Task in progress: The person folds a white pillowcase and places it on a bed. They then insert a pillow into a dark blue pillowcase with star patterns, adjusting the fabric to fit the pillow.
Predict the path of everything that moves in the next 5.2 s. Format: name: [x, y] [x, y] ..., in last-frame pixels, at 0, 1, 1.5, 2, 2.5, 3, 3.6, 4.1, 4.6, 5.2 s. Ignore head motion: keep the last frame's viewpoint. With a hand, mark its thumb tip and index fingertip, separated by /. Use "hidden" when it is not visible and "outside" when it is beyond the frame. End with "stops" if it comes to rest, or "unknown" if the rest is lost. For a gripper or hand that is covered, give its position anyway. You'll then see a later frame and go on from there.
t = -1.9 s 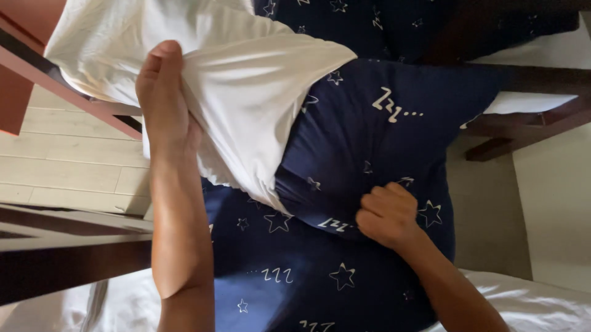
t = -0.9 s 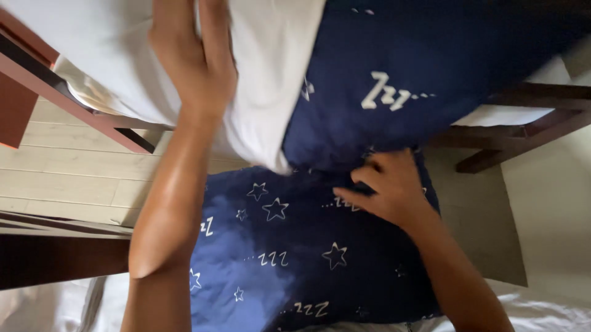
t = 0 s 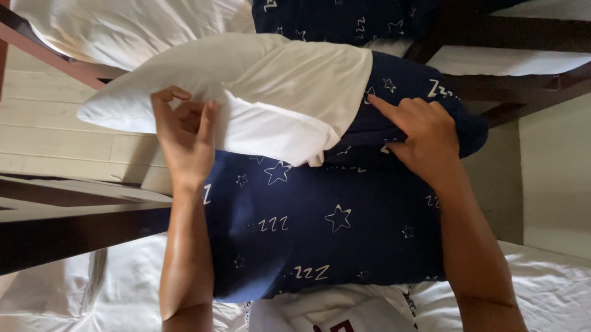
white pillowcase: [245, 97] [243, 97] [241, 98] [236, 121] [243, 21] [246, 103] [247, 111] [216, 107] [242, 130] [267, 46]
navy star-patterned pillow: [397, 106] [391, 114] [392, 127] [378, 152] [485, 4] [406, 110] [422, 113] [445, 121] [436, 156] [484, 61]
left hand: [211, 103]/[188, 97] [225, 119]/[210, 108] [273, 107]/[252, 100] [223, 112]/[216, 107] [228, 87]/[220, 79] [231, 75]/[194, 50] [233, 87]/[236, 87] [174, 148]/[186, 110] [275, 241]/[253, 222] [241, 98]/[242, 103]
right hand: [385, 143]/[372, 97] [385, 165]/[354, 136] [374, 206]/[370, 151] [364, 63]/[373, 63] [401, 79]/[435, 58] [373, 174]/[373, 176] [351, 156]/[377, 91] [439, 157]/[471, 136] [399, 61]/[397, 54] [436, 63]/[477, 48]

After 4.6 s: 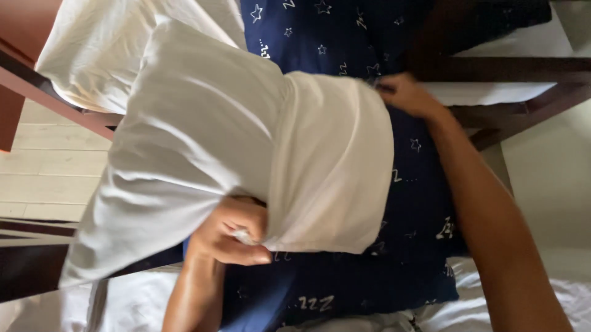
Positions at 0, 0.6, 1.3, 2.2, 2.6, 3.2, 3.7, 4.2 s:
white pillowcase: [235, 157] [256, 85] [243, 110] [265, 100] [265, 120] [263, 132] [255, 135] [251, 136]
navy star-patterned pillow: [416, 175] [438, 90] [427, 107] [445, 111] [412, 144] [418, 139] [408, 133] [402, 141]
left hand: [268, 258]/[247, 241] [233, 129]/[235, 134] [222, 90]/[185, 73] [238, 139]/[236, 136] [195, 156]/[211, 160] [271, 199]/[274, 187] [283, 202]/[297, 176] [258, 165]/[266, 168]
right hand: [373, 93]/[372, 87] [400, 93]/[432, 80] [368, 168]/[402, 149] [361, 141]/[384, 120] [362, 192]/[362, 176] [366, 177]/[364, 165] [353, 163]/[358, 149] [355, 188]/[366, 172]

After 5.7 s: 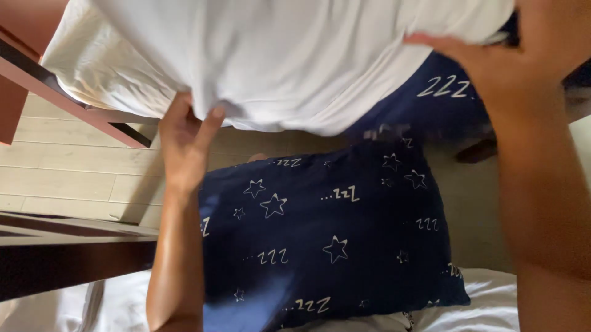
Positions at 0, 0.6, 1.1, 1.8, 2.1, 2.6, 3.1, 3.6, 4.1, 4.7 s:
white pillowcase: [286, 55] [231, 110] [239, 124] [260, 137] [263, 113] [285, 121] [279, 130] [287, 86] [268, 118] [271, 135]
navy star-patterned pillow: [448, 92] [427, 109] [436, 118] [443, 120] [481, 124] [444, 153] [439, 160] [448, 135] [427, 108] [435, 115]
left hand: [220, 111]/[212, 110] [211, 137]/[205, 141] [209, 131]/[192, 133] [241, 118]/[243, 115] [96, 175]/[79, 159] [204, 132]/[213, 133] [248, 190]/[244, 194] [229, 164]/[224, 148] [197, 130]/[195, 136] [232, 115]/[225, 129]
right hand: [442, 54]/[467, 10] [354, 172]/[369, 135] [361, 185]/[370, 145] [377, 160]/[378, 101] [426, 151]/[454, 144] [387, 203]/[412, 208] [404, 90]/[412, 65] [432, 48]/[450, 20] [380, 145]/[378, 139] [368, 185]/[371, 164]

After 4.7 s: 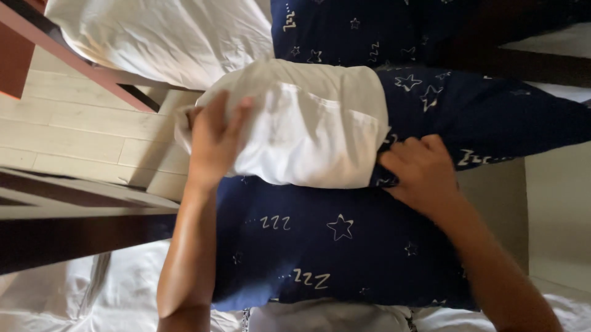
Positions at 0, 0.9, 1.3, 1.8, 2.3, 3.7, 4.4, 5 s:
white pillowcase: [286, 124] [315, 105] [291, 112] [306, 102] [327, 109] [301, 111] [286, 119] [280, 119]
navy star-patterned pillow: [457, 115] [492, 151] [449, 142] [482, 143] [498, 156] [452, 116] [470, 129] [468, 121]
left hand: [249, 102]/[239, 115] [186, 168]/[176, 166] [186, 108]/[188, 106] [261, 43]/[227, 50] [224, 100]/[238, 105] [261, 110]/[233, 124] [164, 124]/[189, 111] [158, 141]/[162, 125]
right hand: [381, 183]/[385, 162] [515, 62]/[502, 85] [422, 157]/[431, 168] [397, 231]/[428, 231] [445, 137]/[472, 31] [377, 183]/[391, 145] [372, 165]/[384, 148] [405, 115]/[398, 113]

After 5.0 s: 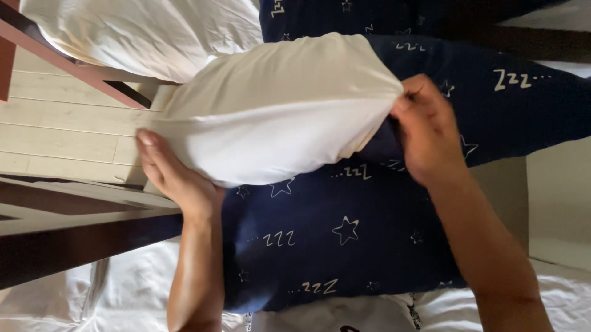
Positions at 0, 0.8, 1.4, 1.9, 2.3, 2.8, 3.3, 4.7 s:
white pillowcase: [268, 111] [311, 143] [332, 70] [308, 70] [284, 78] [300, 79] [300, 51] [265, 111]
navy star-patterned pillow: [462, 101] [461, 128] [501, 108] [491, 70] [480, 84] [479, 80] [516, 75] [445, 107]
left hand: [142, 141]/[146, 124] [232, 207]/[238, 188] [151, 120]/[163, 129] [195, 109]/[209, 126] [200, 40]/[155, 21] [187, 40]/[195, 54] [128, 90]/[162, 82] [171, 131]/[184, 118]
right hand: [397, 99]/[389, 98] [396, 8]/[399, 6] outside [441, 112]/[444, 118] [399, 174]/[426, 175] [422, 90]/outside [450, 126]/[475, 127] [369, 155]/[380, 144]

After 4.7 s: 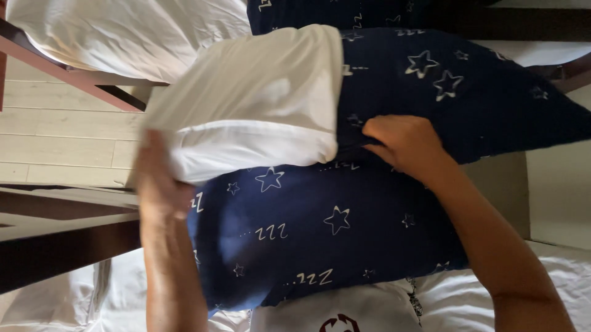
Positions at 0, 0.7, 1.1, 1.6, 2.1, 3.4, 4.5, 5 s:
white pillowcase: [254, 106] [277, 107] [277, 116] [295, 21] [247, 78] [307, 79] [301, 103] [244, 97]
navy star-patterned pillow: [439, 97] [428, 91] [432, 117] [500, 30] [457, 57] [472, 117] [452, 125] [427, 126]
left hand: [157, 130]/[171, 116] [242, 169]/[243, 150] [212, 178]/[219, 164] [204, 62]/[162, 28] [86, 92]/[100, 77] [222, 108]/[224, 110] [271, 111]/[243, 113] [128, 92]/[126, 98]
right hand: [363, 148]/[373, 136] outside/[382, 1] [357, 55]/[370, 58] [427, 60]/[444, 70] [380, 127]/[407, 126] [402, 149]/[414, 144] [420, 108]/[437, 97] [392, 59]/[411, 57]

